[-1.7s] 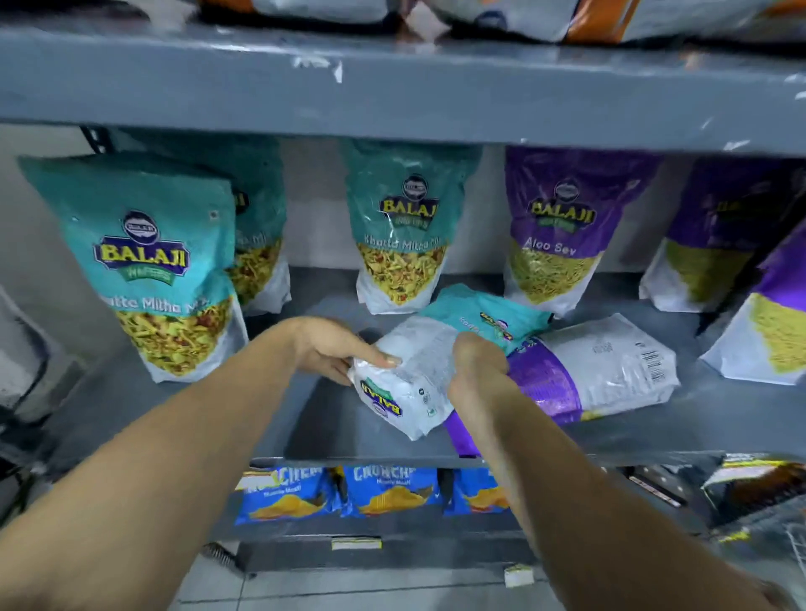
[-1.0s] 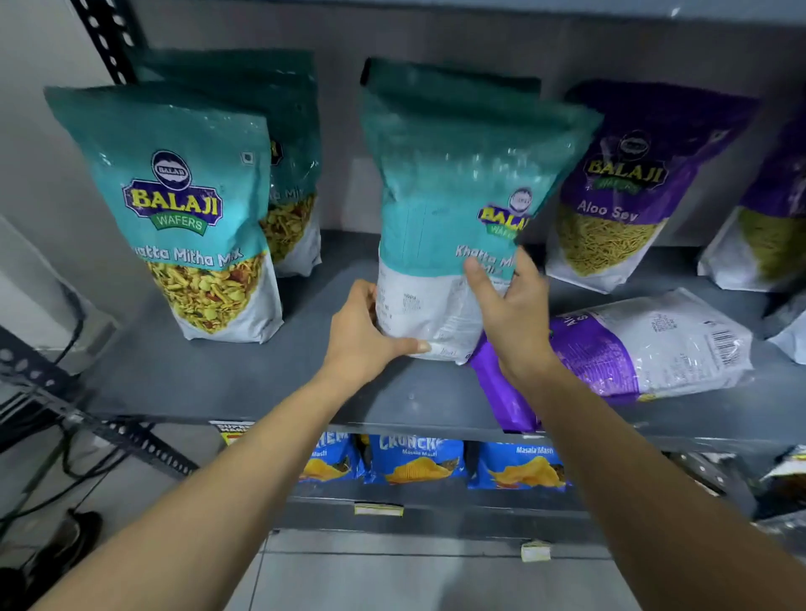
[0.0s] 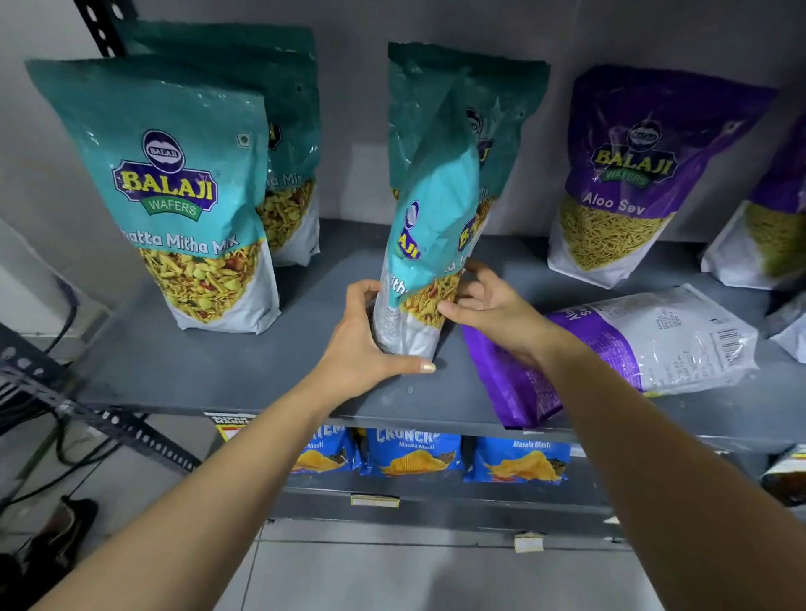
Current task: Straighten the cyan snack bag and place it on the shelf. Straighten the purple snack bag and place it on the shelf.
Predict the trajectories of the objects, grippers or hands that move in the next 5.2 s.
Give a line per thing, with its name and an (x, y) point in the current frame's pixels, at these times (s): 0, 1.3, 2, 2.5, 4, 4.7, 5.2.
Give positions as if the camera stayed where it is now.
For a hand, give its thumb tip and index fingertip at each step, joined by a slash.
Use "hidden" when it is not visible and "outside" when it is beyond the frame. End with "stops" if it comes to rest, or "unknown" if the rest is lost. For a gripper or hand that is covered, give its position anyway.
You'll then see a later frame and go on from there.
cyan Balaji Khatta Mitha snack bag: (431, 227) (454, 228) stops
purple Balaji Aloo Sev snack bag: (623, 350) (599, 352) (603, 331) (659, 251) (654, 252) (667, 248) (719, 280)
left hand: (433, 368)/(389, 292) (572, 381)/(532, 439) (676, 360)/(654, 366) (657, 277)/(636, 246) (618, 360)/(616, 335) (682, 348)/(633, 288) (732, 402)/(647, 348)
right hand: (441, 316)/(450, 269) (591, 292)/(606, 280) (673, 307)/(711, 326) (741, 279)/(721, 295) (702, 358)/(667, 304) (702, 353)/(683, 300) (734, 409)/(711, 345)

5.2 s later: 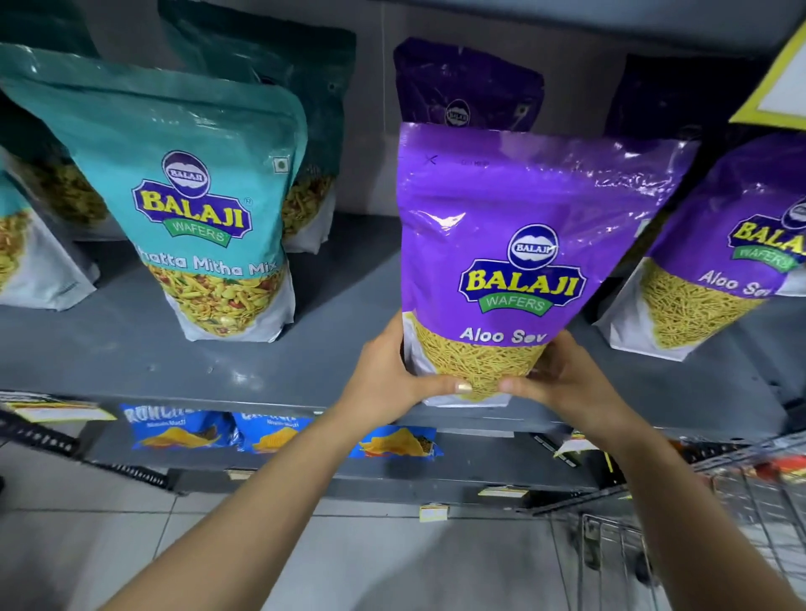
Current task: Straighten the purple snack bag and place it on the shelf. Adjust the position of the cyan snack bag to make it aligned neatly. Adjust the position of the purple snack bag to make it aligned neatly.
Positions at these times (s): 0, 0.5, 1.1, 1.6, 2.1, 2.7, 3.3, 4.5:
cyan Balaji Khatta Mitha snack bag: (189, 208) (189, 208) (243, 253) (264, 251) (264, 251) (264, 251) (240, 254) (194, 248)
purple Balaji Aloo Sev snack bag: (516, 267) (528, 293) (528, 293) (528, 293) (528, 293) (528, 293) (528, 293) (496, 275)
cyan Balaji Khatta Mitha snack bag: (28, 246) (28, 246) (28, 246) (28, 246) outside outside outside hidden
left hand: (471, 387)/(435, 333) (189, 337)/(133, 297) (193, 372)/(199, 328) outside outside outside (191, 392)/(167, 330) (446, 392)/(425, 345)
right hand: (500, 393)/(503, 330) (313, 389)/(339, 396) (219, 390)/(282, 322) (28, 375)/(52, 351) outside/(27, 267) outside (223, 394)/(282, 329) (488, 403)/(523, 363)

